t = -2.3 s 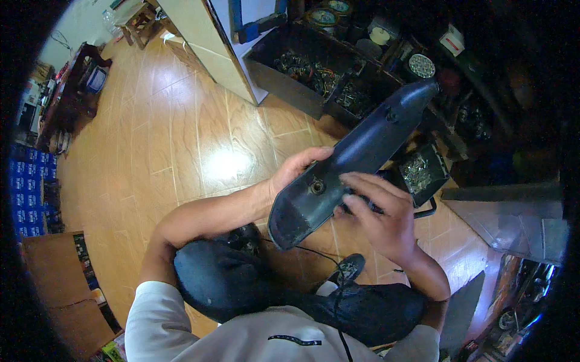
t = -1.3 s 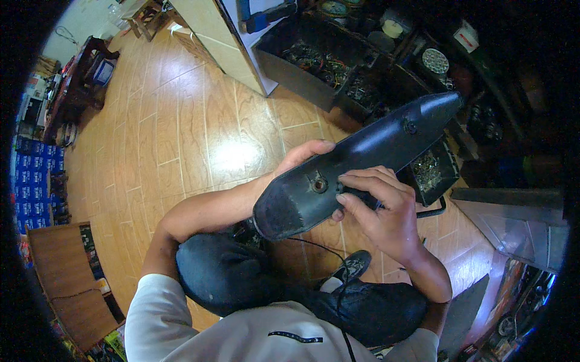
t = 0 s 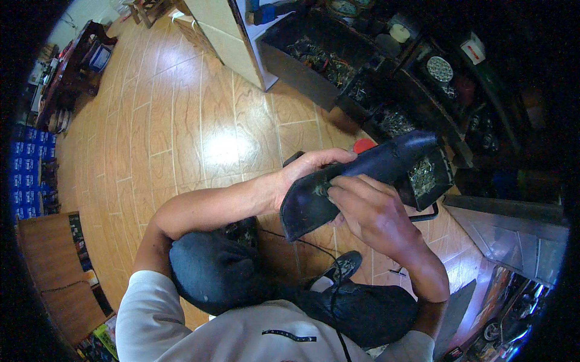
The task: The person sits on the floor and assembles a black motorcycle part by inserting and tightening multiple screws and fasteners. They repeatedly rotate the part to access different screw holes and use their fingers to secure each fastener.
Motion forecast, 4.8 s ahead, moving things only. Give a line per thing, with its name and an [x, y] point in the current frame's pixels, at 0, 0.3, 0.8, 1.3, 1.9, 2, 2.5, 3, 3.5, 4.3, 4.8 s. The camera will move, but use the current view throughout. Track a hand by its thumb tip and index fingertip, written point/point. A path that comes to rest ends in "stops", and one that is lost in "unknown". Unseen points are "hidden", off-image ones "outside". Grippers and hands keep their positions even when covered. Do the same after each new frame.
black exhaust heat shield: [364, 174] [357, 173] [354, 165] [363, 168] [351, 172] [354, 166] [361, 162] [361, 165] [367, 166] [386, 138] [382, 138]
small black rubber grommet: hidden hidden hidden hidden hidden hidden [323, 183] [325, 186] [341, 193] hidden hidden
left hand: [343, 150]/[361, 173] [346, 151]/[363, 174] [341, 151]/[355, 173] [335, 152]/[360, 172] [346, 156]/[358, 179] [346, 156]/[357, 179] [340, 149]/[356, 168] [339, 147]/[362, 169] [331, 151]/[361, 175] [360, 159]/[362, 117] [344, 188]/[362, 148]
right hand: [345, 209]/[336, 193] [347, 210]/[334, 191] [327, 198]/[327, 190] [328, 210]/[326, 189] [336, 207]/[328, 189] [333, 203]/[326, 188] [327, 193]/[330, 175] [334, 197]/[333, 178] [345, 203]/[345, 183] [377, 179]/[368, 170] [388, 173]/[375, 164]

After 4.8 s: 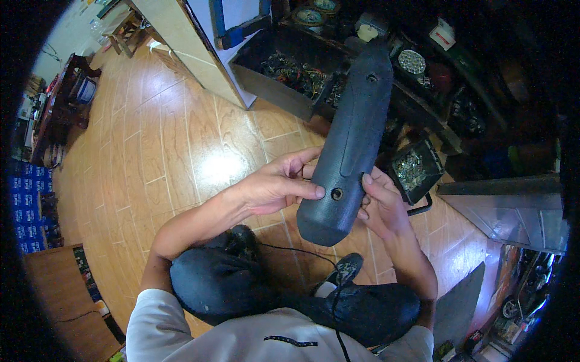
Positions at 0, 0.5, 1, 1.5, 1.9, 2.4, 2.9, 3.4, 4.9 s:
black exhaust heat shield: [355, 140] [357, 132] [354, 129] [351, 136] [350, 140] [352, 144] [350, 139] [381, 146] [399, 143]
left hand: [322, 193]/[338, 152] [332, 206]/[336, 163] [334, 205]/[336, 165] [335, 201]/[334, 167] [335, 199]/[338, 169] [333, 188]/[338, 171] [335, 194]/[340, 169] [327, 175]/[340, 178] [317, 197]/[360, 178]
right hand: [366, 174]/[353, 167] [361, 184]/[348, 169] [358, 181]/[347, 169] [357, 179]/[346, 170] [361, 177]/[349, 170] [371, 175]/[356, 169] [373, 176]/[354, 167] [402, 167]/[381, 151] [401, 189]/[402, 169]

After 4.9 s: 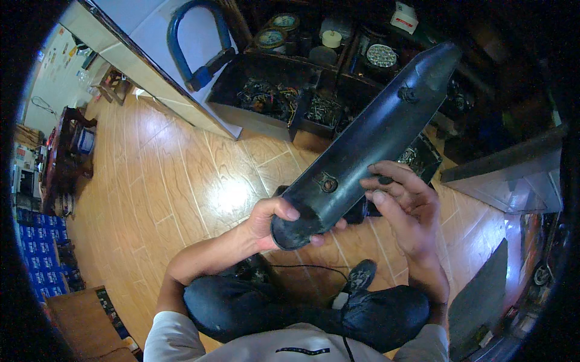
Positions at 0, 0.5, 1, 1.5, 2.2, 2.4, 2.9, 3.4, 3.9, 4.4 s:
black exhaust heat shield: [370, 145] [375, 140] [373, 129] [379, 131] [394, 131] [396, 132] [376, 131] [379, 140] [379, 136] [398, 139]
small black rubber grommet: [385, 180] [354, 194] [341, 198] [340, 197] [334, 202] [335, 201] [333, 196] [329, 194] [326, 192] [328, 201]
left hand: [293, 216]/[339, 188] [317, 226]/[337, 183] [323, 203]/[328, 173] [322, 201]/[330, 175] [320, 199]/[327, 175] [320, 201]/[327, 177] [322, 199]/[325, 176] [325, 204]/[327, 179] [323, 201]/[323, 179] [319, 208]/[320, 181]
right hand: [379, 191]/[376, 171] [359, 203]/[362, 193] [348, 203]/[350, 198] [348, 204]/[348, 201] [350, 210]/[340, 209] [350, 210]/[340, 209] [343, 203]/[341, 200] [338, 201]/[337, 195] [335, 200]/[333, 189] [333, 218]/[348, 193]

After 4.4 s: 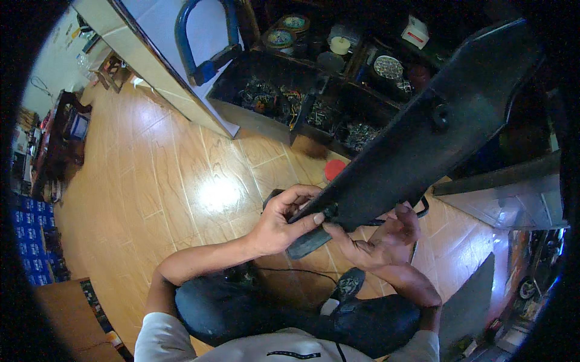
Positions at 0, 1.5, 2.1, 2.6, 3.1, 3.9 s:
black exhaust heat shield: [403, 156] [357, 139] [346, 160] [350, 160] [350, 159] [350, 169]
small black rubber grommet: [330, 212] [335, 191] [341, 196] [339, 196] [333, 197] [322, 198]
left hand: [320, 218]/[322, 191] [319, 209]/[323, 175] [301, 202]/[320, 184] [305, 206]/[320, 185] [303, 207]/[316, 184] [309, 197]/[324, 185]
right hand: [332, 228]/[352, 206] [338, 198]/[343, 183] [338, 202]/[342, 186] [339, 203]/[342, 188] [334, 207]/[335, 188] [331, 210]/[331, 198]

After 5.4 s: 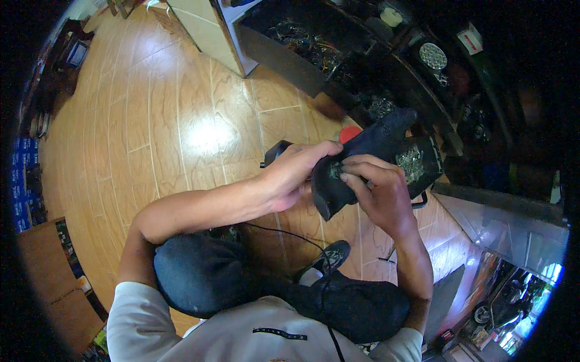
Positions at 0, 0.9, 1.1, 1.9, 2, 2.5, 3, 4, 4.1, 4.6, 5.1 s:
black exhaust heat shield: [364, 151] [359, 153] [358, 152] [362, 149] [362, 150] [383, 141] [388, 133] [378, 130] [376, 130] [382, 118] [381, 121]
small black rubber grommet: [338, 170] [329, 173] [327, 173] [333, 169] [332, 171] [395, 182] hidden hidden hidden [392, 186] [367, 182]
left hand: [334, 146]/[343, 155] [329, 152]/[334, 162] [329, 153]/[334, 163] [328, 145]/[334, 153] [327, 148]/[334, 156] [320, 173]/[346, 153] [318, 184]/[344, 144] [319, 185]/[341, 144] [317, 187]/[341, 146] [333, 167]/[340, 137] [327, 173]/[339, 139]
right hand: [350, 177]/[349, 170] [342, 185]/[337, 174] [338, 184]/[336, 175] [341, 178]/[342, 167] [339, 180]/[340, 167] [402, 181]/[393, 168] [350, 189]/[359, 172] [350, 187]/[343, 167] [347, 188]/[343, 169] [391, 192]/[383, 171] [363, 189]/[358, 184]

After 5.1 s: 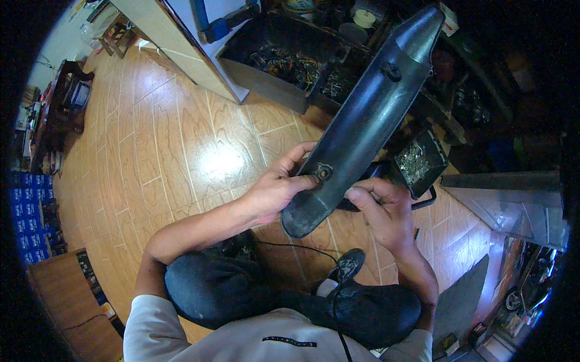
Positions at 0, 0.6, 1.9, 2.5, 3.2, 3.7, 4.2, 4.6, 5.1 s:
black exhaust heat shield: [362, 125] [378, 127] [397, 129] [405, 122] [406, 131] [405, 135] [394, 127] [402, 136] [411, 180]
small black rubber grommet: [354, 186] [331, 186] [332, 181] [330, 183] [327, 174] [325, 172] [321, 172] [321, 175] hidden
left hand: [318, 183]/[326, 149] [321, 188]/[331, 149] [323, 189]/[332, 154] [318, 189]/[326, 157] [320, 182]/[326, 157] [319, 176]/[325, 156] [314, 176]/[320, 155] [314, 181]/[317, 161] [311, 173]/[317, 158]
right hand: [351, 193]/[347, 189] [338, 196]/[340, 184] [338, 190]/[342, 180] [343, 191]/[386, 161] [331, 183]/[331, 176] [330, 175]/[332, 165] [327, 181]/[328, 170] [327, 182]/[327, 171] [331, 181]/[340, 157]

